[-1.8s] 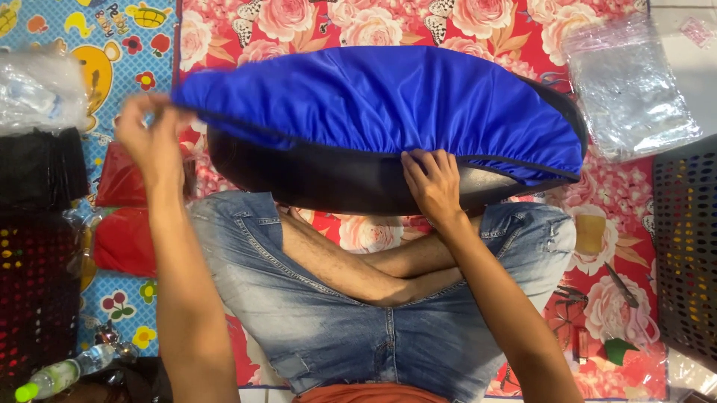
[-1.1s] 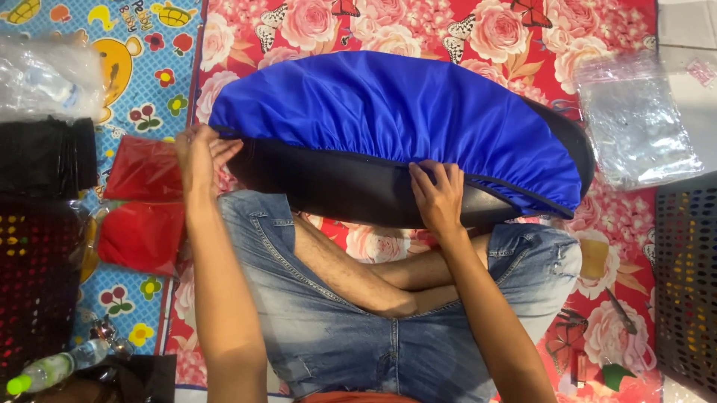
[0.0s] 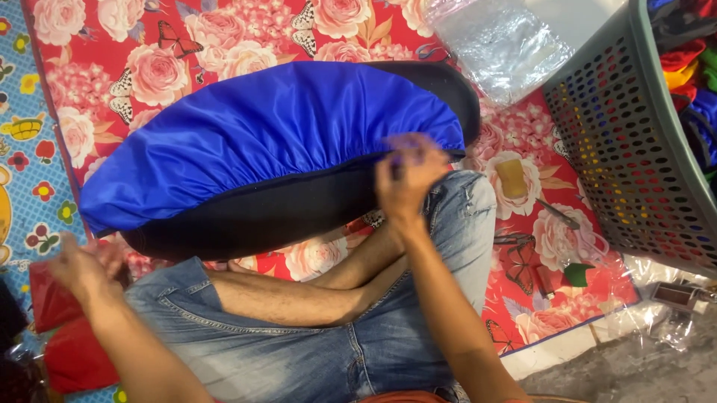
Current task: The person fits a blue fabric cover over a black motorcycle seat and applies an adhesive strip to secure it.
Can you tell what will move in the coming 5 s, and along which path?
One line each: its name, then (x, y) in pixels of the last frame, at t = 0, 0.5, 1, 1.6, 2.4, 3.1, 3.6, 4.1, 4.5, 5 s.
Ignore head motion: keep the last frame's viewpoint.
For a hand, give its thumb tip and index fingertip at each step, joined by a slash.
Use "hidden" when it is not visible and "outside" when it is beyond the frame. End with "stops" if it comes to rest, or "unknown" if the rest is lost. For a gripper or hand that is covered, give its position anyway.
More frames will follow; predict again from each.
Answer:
blue fabric seat cover: (274, 129) (286, 125) (289, 121) (287, 122) (291, 123) (291, 126) (276, 125) (328, 119) (325, 119) (336, 113)
left hand: (60, 237)/(71, 246) (324, 180)/(324, 169) (350, 171)/(344, 160) (376, 160)/(383, 150) (392, 157)/(399, 153) (115, 250)/(104, 245) (114, 219)/(115, 224) (176, 219)/(153, 220) (269, 200)/(261, 169) (259, 177)/(244, 145)
right hand: (389, 161)/(391, 142) (445, 162)/(461, 137) (453, 130)/(468, 122) (463, 147)/(470, 137) (466, 131)/(479, 131) (456, 135)/(475, 132) (468, 138)/(487, 128) (537, 109)/(561, 102) (522, 112)/(535, 115) (543, 98)/(536, 83)

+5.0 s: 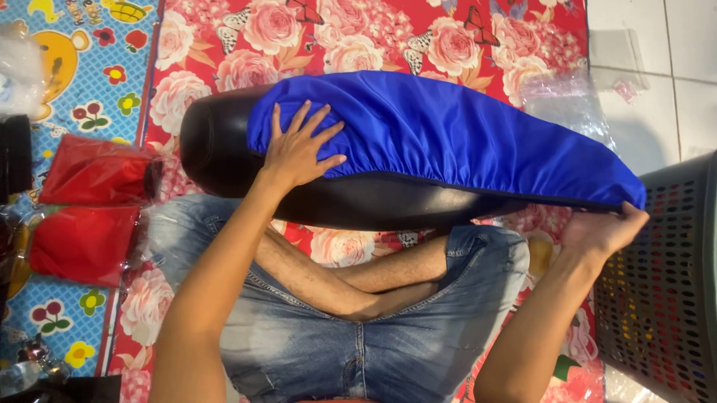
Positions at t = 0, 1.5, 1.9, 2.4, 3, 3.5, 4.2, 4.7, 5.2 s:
blue fabric seat cover: (437, 134) (325, 120) (334, 121) (343, 118) (349, 114) (346, 114) (339, 118) stops
left hand: (346, 157)/(343, 123) (253, 143)/(254, 143) (256, 147)/(249, 145) (248, 138)/(236, 134) (250, 142)/(238, 134) stops
right hand: (626, 203)/(622, 188) (246, 157)/(241, 156) (372, 181)/(369, 171) (433, 176)/(438, 173) (427, 178)/(423, 172) (354, 169)/(350, 161) (341, 166)/(339, 161) (336, 164)/(335, 159) (321, 193)/(321, 187)

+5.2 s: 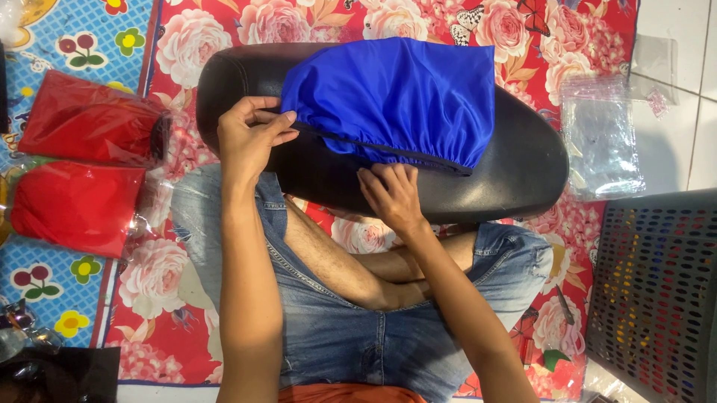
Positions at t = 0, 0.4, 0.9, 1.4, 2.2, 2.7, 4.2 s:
blue fabric seat cover: (395, 98) (396, 98) (395, 98) (403, 94) (405, 94) (407, 94) (415, 105)
right hand: (361, 178)/(362, 172) (373, 158)/(370, 153) (379, 168)/(371, 157) (397, 169)/(384, 163) (442, 170)/(444, 170) (463, 174)/(478, 172) (407, 164)/(399, 161)

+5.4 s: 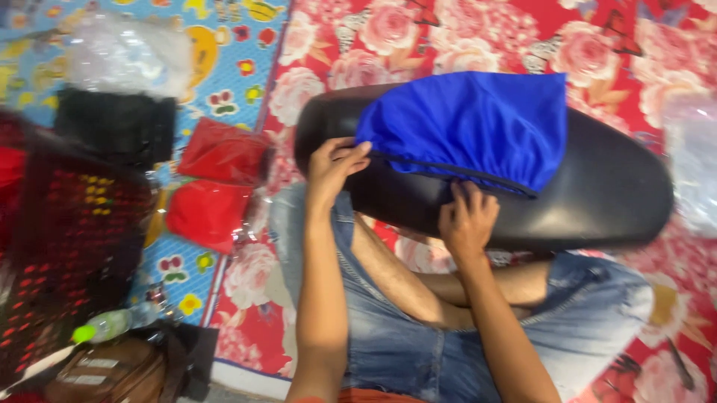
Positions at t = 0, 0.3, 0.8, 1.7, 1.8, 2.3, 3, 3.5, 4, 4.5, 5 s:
blue fabric seat cover: (470, 129) (465, 125) (465, 124) (464, 122) (464, 123) (465, 119) (458, 125) (457, 124) (453, 125) (455, 125) (468, 119)
left hand: (369, 144)/(357, 140) (386, 158)/(378, 166) (404, 167)/(390, 170) (400, 164)/(384, 164) (397, 162)/(386, 164) (398, 160)/(391, 164) (394, 159)/(390, 157) (371, 158)/(363, 152) (360, 149)/(360, 153) (363, 145)/(353, 145) (363, 148)/(350, 142)
right hand: (458, 203)/(453, 186) (456, 203)/(451, 186) (455, 203)/(452, 184) (458, 202)/(453, 182) (458, 201)/(453, 181) (441, 163)/(435, 159) (431, 169)/(426, 166) (431, 170)/(430, 169) (420, 183)/(423, 175) (523, 199)/(540, 190) (559, 185)/(570, 188)

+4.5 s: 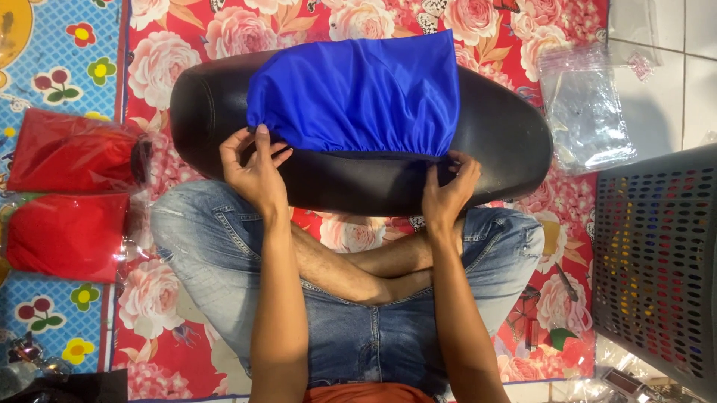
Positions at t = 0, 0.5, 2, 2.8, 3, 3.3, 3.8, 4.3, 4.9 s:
blue fabric seat cover: (361, 96) (373, 88) (379, 113) (405, 120) (404, 124) (404, 125) (413, 130) (417, 130) (420, 132)
left hand: (260, 128)/(249, 130) (263, 132)/(245, 126) (314, 201)/(308, 202) (434, 237)/(422, 241) (409, 229)/(379, 222) (388, 205)/(376, 209) (393, 233)/(369, 206) (395, 216)/(424, 216) (413, 220)/(420, 213)
right hand: (436, 166)/(449, 156) (465, 149)/(475, 150) (413, 164)/(418, 166) (418, 221)/(414, 228) (419, 220)/(419, 228) (415, 223)/(418, 224) (435, 235)/(462, 215) (436, 242)/(451, 212) (453, 228)/(445, 210)

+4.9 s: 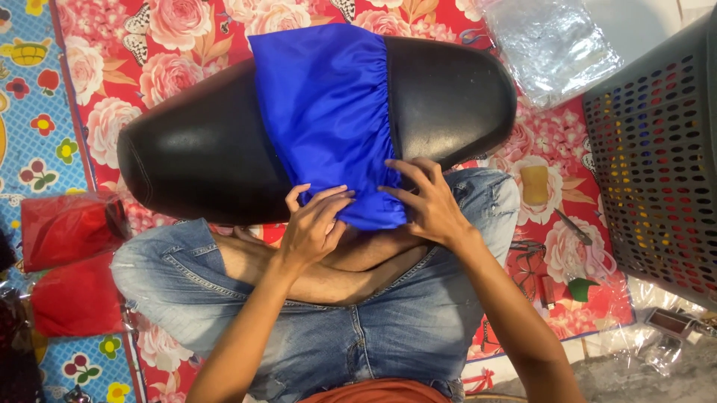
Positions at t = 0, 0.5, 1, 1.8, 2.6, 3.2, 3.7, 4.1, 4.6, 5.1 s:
blue fabric seat cover: (328, 121) (324, 105) (321, 104) (319, 103) (321, 102) (338, 138) (337, 124) (334, 128) (338, 126) (340, 126)
left hand: (348, 211)/(352, 202) (326, 151)/(321, 150) (327, 142)/(316, 135) (374, 188)/(366, 146) (342, 180)/(336, 146) (331, 177)/(325, 171) (307, 112)/(294, 120) (291, 124)/(285, 128) (270, 121)/(277, 137) (246, 109)/(249, 102)
right hand: (398, 206)/(383, 190) (382, 147)/(387, 137) (378, 129)/(388, 129) (378, 140)/(390, 130) (387, 155)/(374, 137) (398, 178)/(397, 165) (382, 103)/(397, 103) (397, 102)/(399, 109) (412, 98)/(405, 115) (409, 99)/(400, 112)

